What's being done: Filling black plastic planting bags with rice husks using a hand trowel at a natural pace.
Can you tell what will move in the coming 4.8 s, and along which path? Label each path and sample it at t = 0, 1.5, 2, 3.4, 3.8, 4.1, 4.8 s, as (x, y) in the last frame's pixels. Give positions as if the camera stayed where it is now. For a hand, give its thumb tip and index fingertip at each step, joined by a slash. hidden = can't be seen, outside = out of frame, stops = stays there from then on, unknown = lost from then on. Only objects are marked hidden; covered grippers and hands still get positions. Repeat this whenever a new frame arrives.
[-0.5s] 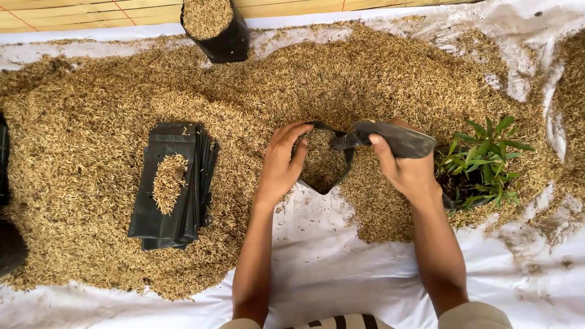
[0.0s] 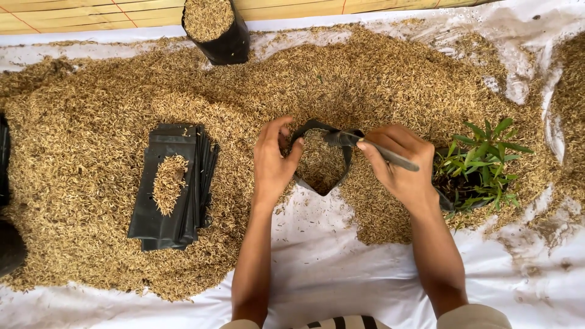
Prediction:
dark metal hand trowel: (370, 149) (346, 182) (362, 191) (374, 169) (349, 184) (375, 169) (349, 169)
left hand: (296, 142)/(292, 121) (290, 141)/(293, 130) (291, 142)/(294, 130) (303, 149)/(313, 130) stops
right hand: (363, 140)/(364, 145) (335, 179)/(335, 176) (354, 190)/(350, 185) (368, 169)/(364, 163) (343, 175)/(344, 174) (360, 164)/(363, 165) (346, 162)/(344, 164)

